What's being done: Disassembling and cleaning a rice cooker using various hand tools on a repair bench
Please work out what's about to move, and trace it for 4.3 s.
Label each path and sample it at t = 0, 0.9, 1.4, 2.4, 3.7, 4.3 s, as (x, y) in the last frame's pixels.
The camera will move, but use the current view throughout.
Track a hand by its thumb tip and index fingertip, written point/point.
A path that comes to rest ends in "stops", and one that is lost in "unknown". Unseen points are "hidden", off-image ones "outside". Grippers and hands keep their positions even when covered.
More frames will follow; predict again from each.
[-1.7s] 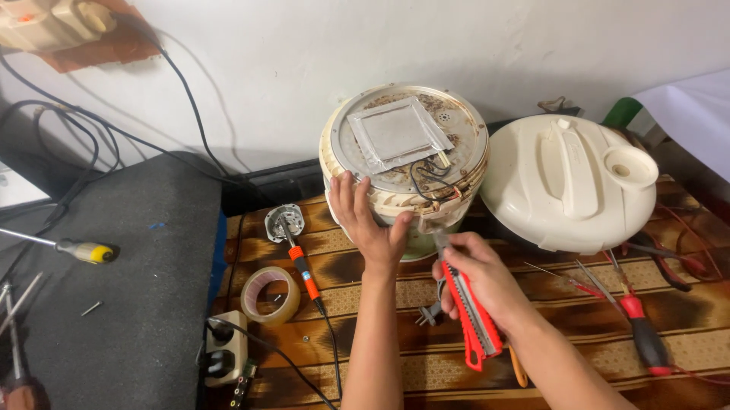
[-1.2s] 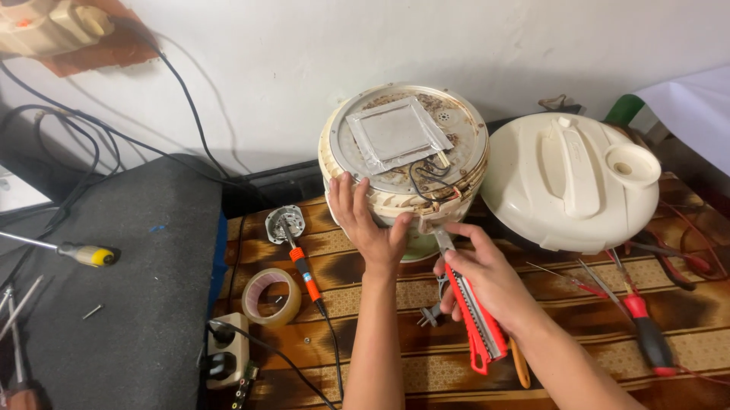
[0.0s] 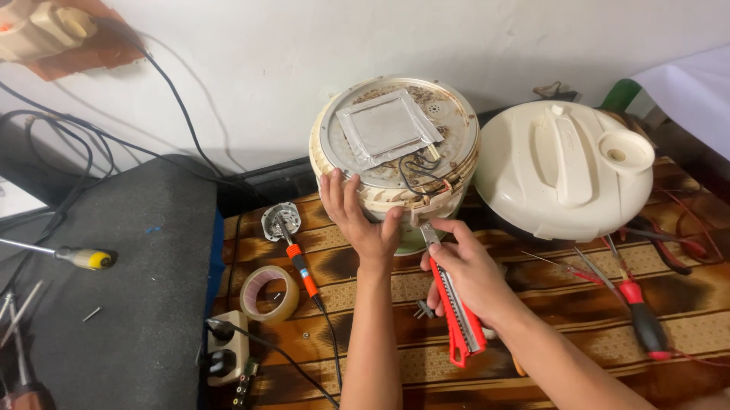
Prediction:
red utility knife: (454, 301) (575, 393) (538, 375) (523, 348) (522, 374) (522, 352)
left hand: (405, 210)/(356, 175) (413, 202)/(371, 167) (406, 196)/(367, 172) (407, 202)/(368, 179) stops
right hand: (432, 248)/(428, 224) (449, 244)/(446, 219) (461, 238)/(460, 215) (464, 243)/(449, 230) (455, 255)/(444, 236) (454, 244)/(445, 225)

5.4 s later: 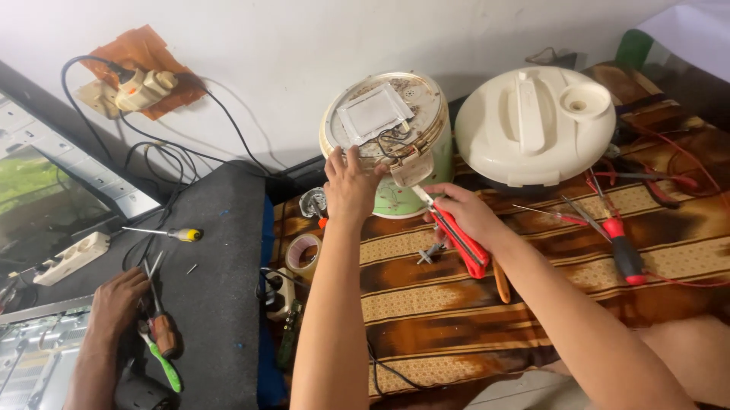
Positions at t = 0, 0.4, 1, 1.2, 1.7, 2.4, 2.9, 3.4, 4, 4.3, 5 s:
red utility knife: (456, 236) (550, 251) (543, 246) stops
paintbrush with orange handle: (500, 273) (500, 273) (495, 254) (502, 251) (447, 183) (456, 190) (429, 206) (500, 292) (493, 300) (490, 295) (478, 119)
left hand: (385, 166)/(356, 150) (384, 168)/(354, 153) (381, 166)/(351, 152) (383, 167)/(352, 153) (378, 170)/(347, 155) (384, 169)/(350, 156) (382, 174)/(348, 158) (455, 314)/(423, 291) outside outside (328, 393)/(288, 349)
right hand: (436, 202)/(424, 190) (512, 231)/(510, 222) (505, 270)/(488, 262) (491, 277)/(499, 257) (451, 177)/(445, 177) (448, 186)/(442, 179) (427, 215)/(418, 200) (503, 315)/(497, 285) (494, 315)/(486, 293) (493, 315)/(483, 290) (484, 110)/(475, 116)

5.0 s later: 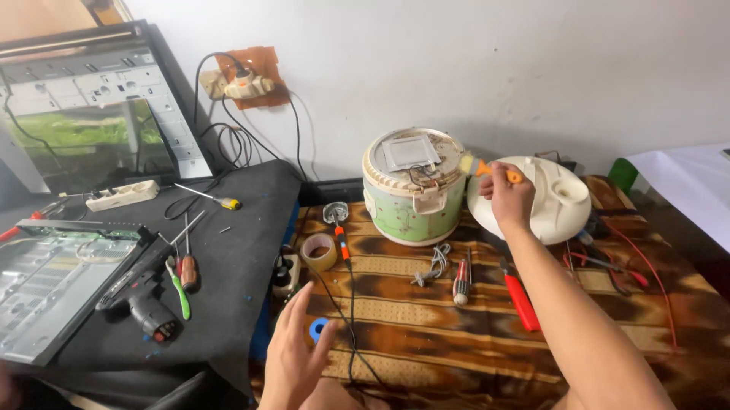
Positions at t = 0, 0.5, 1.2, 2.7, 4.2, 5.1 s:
red utility knife: (519, 296) (519, 296) (519, 296) (525, 301) (501, 96) (494, 93)
paintbrush with orange handle: (489, 171) (481, 150) (471, 153) (484, 282) stops
left hand: (331, 322)/(310, 284) (422, 186)/(394, 160) (424, 188)/(398, 166) stops
right hand: (495, 165)/(488, 168) (481, 140)/(478, 152) (470, 141)/(464, 149) (521, 309)/(515, 278) (462, 124)/(468, 123) (460, 117)/(466, 121)

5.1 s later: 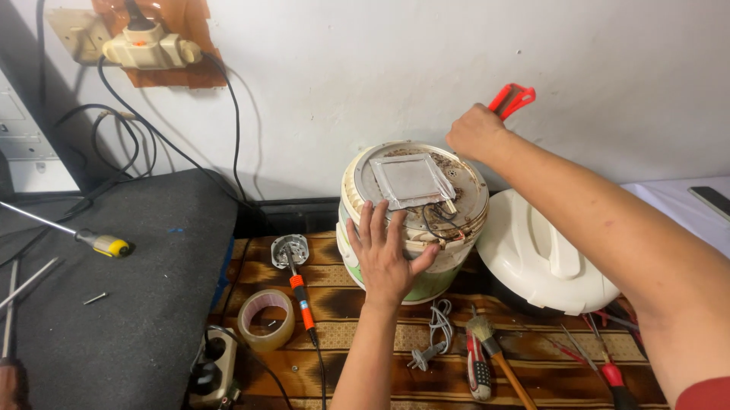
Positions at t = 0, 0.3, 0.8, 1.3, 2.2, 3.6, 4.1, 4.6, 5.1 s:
red utility knife: (502, 110) (502, 110) (510, 117) (506, 120) (507, 119) (515, 120) (512, 120) (515, 122) (515, 125)
right hand: (461, 136)/(466, 141) (463, 139)/(467, 145) (466, 144)/(471, 148) (459, 146)/(464, 152) (461, 147)/(465, 151) (467, 149)/(468, 152) stops

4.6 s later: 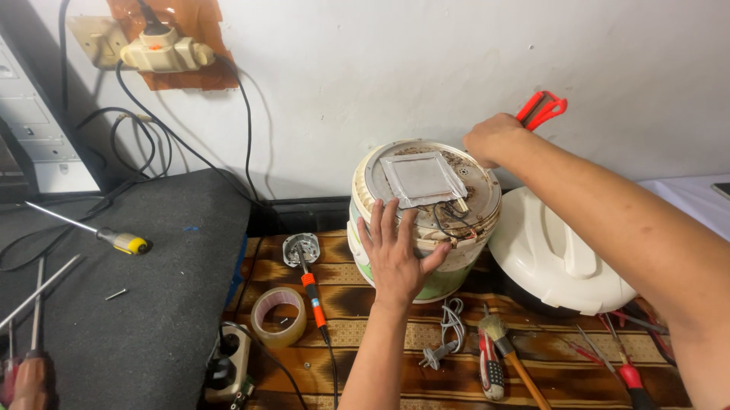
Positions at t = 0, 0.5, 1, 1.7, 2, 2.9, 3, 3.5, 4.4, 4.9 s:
red utility knife: (529, 117) (530, 120) (527, 124) (518, 123) (527, 122) (557, 143) (516, 160) (508, 164) (524, 172) (524, 169)
right hand: (483, 149)/(483, 151) (479, 149)/(478, 151) (486, 158)/(482, 158) (481, 154)/(478, 154) (480, 152)/(481, 153) (493, 160)/(493, 154) (487, 169)/(483, 155) (477, 161)/(466, 162) (475, 166)/(471, 168) (474, 163)/(473, 167)

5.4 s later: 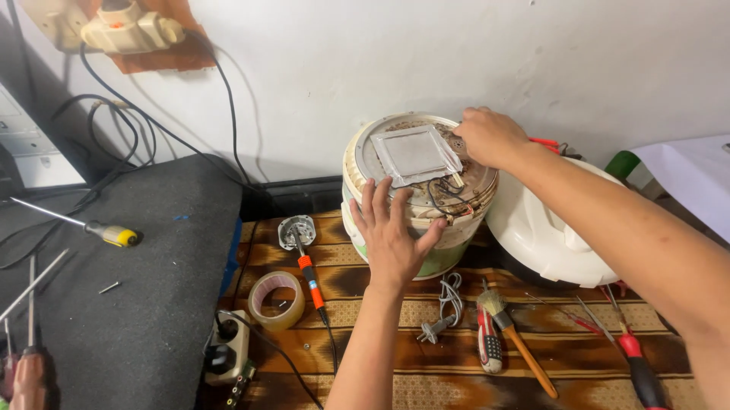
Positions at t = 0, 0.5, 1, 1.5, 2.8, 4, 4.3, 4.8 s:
red utility knife: (522, 141) (522, 142) (524, 140) (515, 140) (545, 348) stops
paintbrush with orange handle: (514, 337) (514, 337) (514, 337) (514, 337) (541, 310) (455, 106) (485, 114) (495, 131)
left hand: (448, 221)/(410, 194) (450, 222)/(413, 193) (449, 221)/(412, 191) (448, 218)/(413, 191) (447, 280)/(406, 244) (459, 245)/(445, 191) stops
right hand: (469, 139)/(467, 144) (470, 139)/(469, 148) (469, 140)/(475, 148) (459, 134)/(462, 140) (550, 324)/(540, 327) (450, 108)/(453, 117) (480, 109)/(483, 118) (488, 128)/(495, 136)

